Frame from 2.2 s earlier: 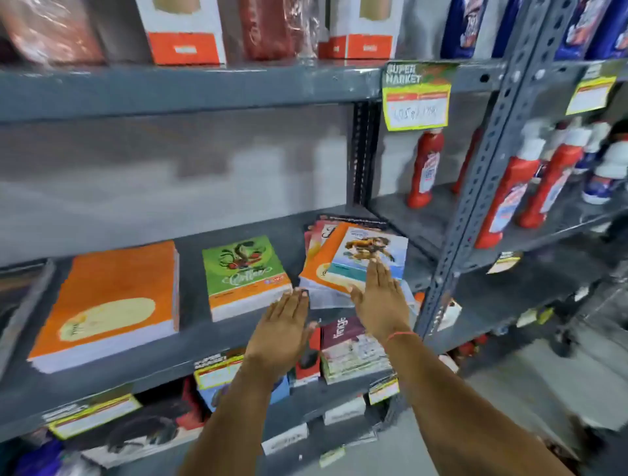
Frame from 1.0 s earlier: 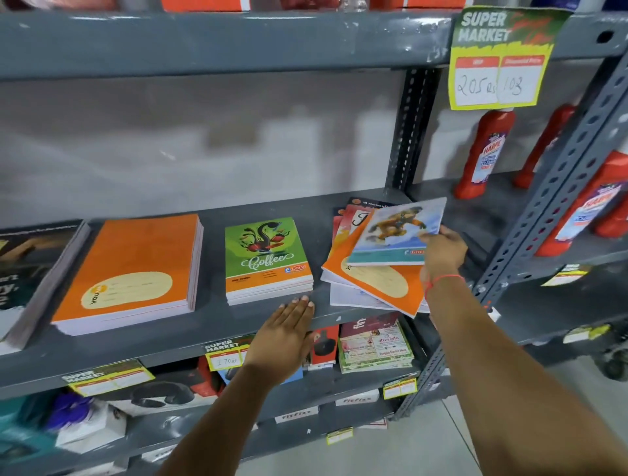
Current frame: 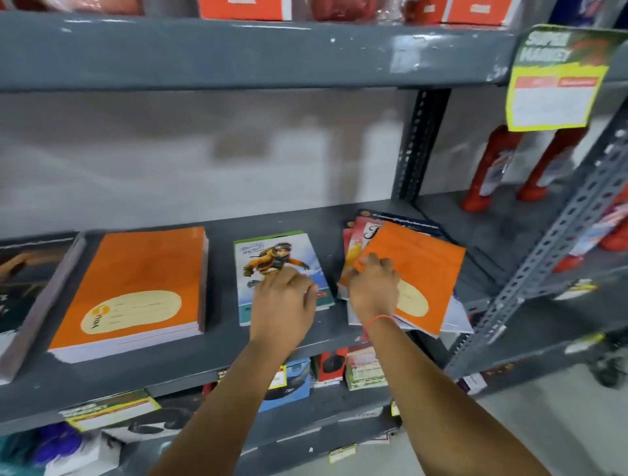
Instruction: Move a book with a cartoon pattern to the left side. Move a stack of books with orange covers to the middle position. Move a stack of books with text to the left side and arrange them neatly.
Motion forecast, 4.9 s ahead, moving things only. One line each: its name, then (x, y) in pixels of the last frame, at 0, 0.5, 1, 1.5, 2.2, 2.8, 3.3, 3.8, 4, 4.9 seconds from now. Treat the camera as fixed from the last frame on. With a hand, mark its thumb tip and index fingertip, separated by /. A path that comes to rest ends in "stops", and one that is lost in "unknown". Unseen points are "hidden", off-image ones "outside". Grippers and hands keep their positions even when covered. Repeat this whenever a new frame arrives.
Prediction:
orange notebook: (412, 273) (418, 270) (424, 271) (299, 245) (113, 291) (132, 289) stops
'Present is a gift' notebook: (364, 235) (364, 235) (364, 235) (364, 235) (364, 235) (393, 257) (391, 265) (392, 264) (389, 254) (39, 280)
left hand: (307, 292)/(304, 299) (351, 273)/(352, 265) (360, 277)/(350, 261) (249, 260)/(246, 262) (63, 330)/(48, 321) (343, 265)/(338, 270) (354, 284)/(344, 276) (345, 268)/(343, 269) (340, 258)/(347, 267) outside
right hand: (356, 270)/(364, 260) (431, 311)/(448, 302) (426, 311)/(438, 313) (336, 272)/(342, 271) (170, 311)/(179, 311) (389, 275)/(400, 272) (441, 295)/(446, 294) (442, 297)/(448, 291) (439, 281)/(452, 275) outside

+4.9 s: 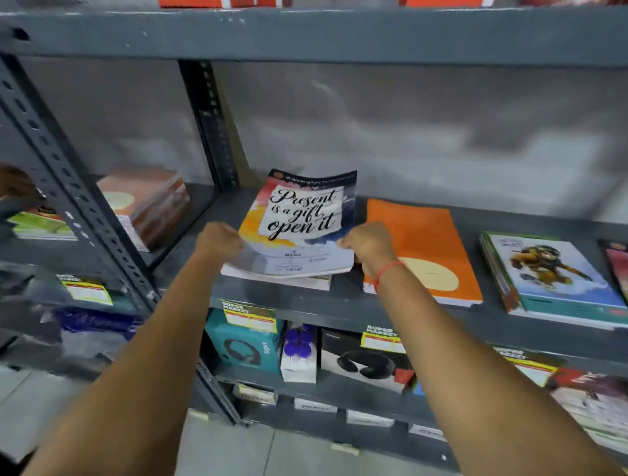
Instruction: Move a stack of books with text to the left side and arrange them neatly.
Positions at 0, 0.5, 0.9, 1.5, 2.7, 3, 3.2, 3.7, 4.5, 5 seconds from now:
'Present is a gift' notebook: (299, 222) (292, 239) (267, 231) (267, 231) (267, 231) (267, 231) (267, 231) hidden hidden hidden
'Present is a gift' notebook: (617, 267) (617, 267) (617, 267) outside (521, 230) (326, 226) (281, 232) (274, 238) (275, 238) (279, 236)
left hand: (234, 241)/(234, 239) (225, 246)/(213, 244) (402, 214)/(390, 220) outside unknown
right hand: (339, 242)/(347, 242) (331, 256)/(332, 254) (494, 237)/(484, 241) outside (573, 251)/(571, 255) (383, 255)/(386, 258) (337, 257)/(337, 268) (323, 255)/(338, 254) (308, 301)/(330, 266) (313, 294)/(331, 266)

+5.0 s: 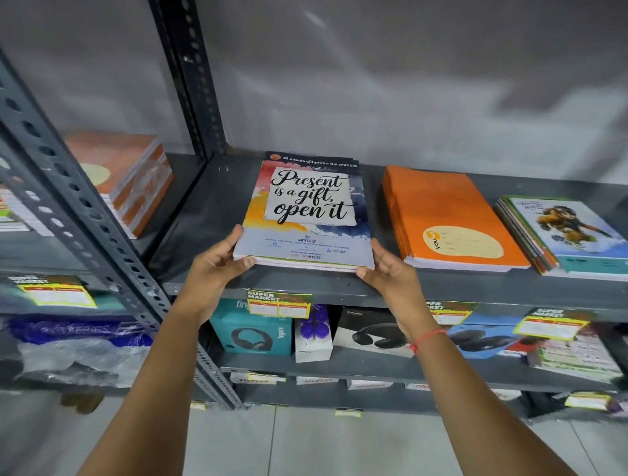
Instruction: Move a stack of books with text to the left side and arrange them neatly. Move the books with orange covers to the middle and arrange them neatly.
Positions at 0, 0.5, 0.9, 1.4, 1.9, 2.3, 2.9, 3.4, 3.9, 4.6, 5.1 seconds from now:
left hand: (250, 267)/(241, 234) (247, 253)/(239, 228) (247, 249)/(239, 226) (245, 247)/(236, 228) (243, 244)/(234, 230) (280, 234)/(261, 217) (432, 245)/(409, 226) (427, 259)/(408, 235) (420, 257)/(404, 235) (419, 250)/(403, 234) (419, 252)/(403, 237)
right hand: (356, 273)/(368, 241) (355, 265)/(367, 232) (358, 258)/(368, 232) (357, 254)/(368, 234) (359, 257)/(368, 237) (438, 257)/(426, 241) (510, 255)/(514, 235) (512, 270)/(509, 240) (515, 262)/(515, 237) (513, 260)/(513, 241) (513, 260)/(512, 241)

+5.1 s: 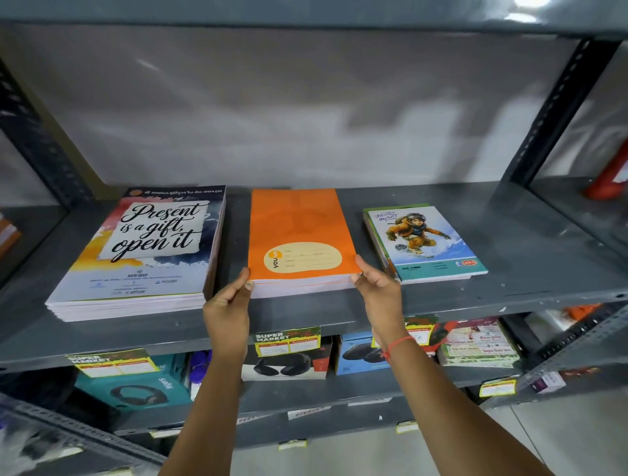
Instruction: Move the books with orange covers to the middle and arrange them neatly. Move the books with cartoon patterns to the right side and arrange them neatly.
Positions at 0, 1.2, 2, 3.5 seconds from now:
cartoon snowboarder notebook: (422, 240) (412, 241) (410, 236) (412, 234)
left hand: (252, 284)/(243, 270) (409, 280)/(388, 253) (399, 274)/(384, 256) (397, 274)/(384, 262)
right hand: (351, 277)/(355, 257) (468, 273)/(464, 243) (471, 268)/(464, 247) (471, 269)/(466, 250)

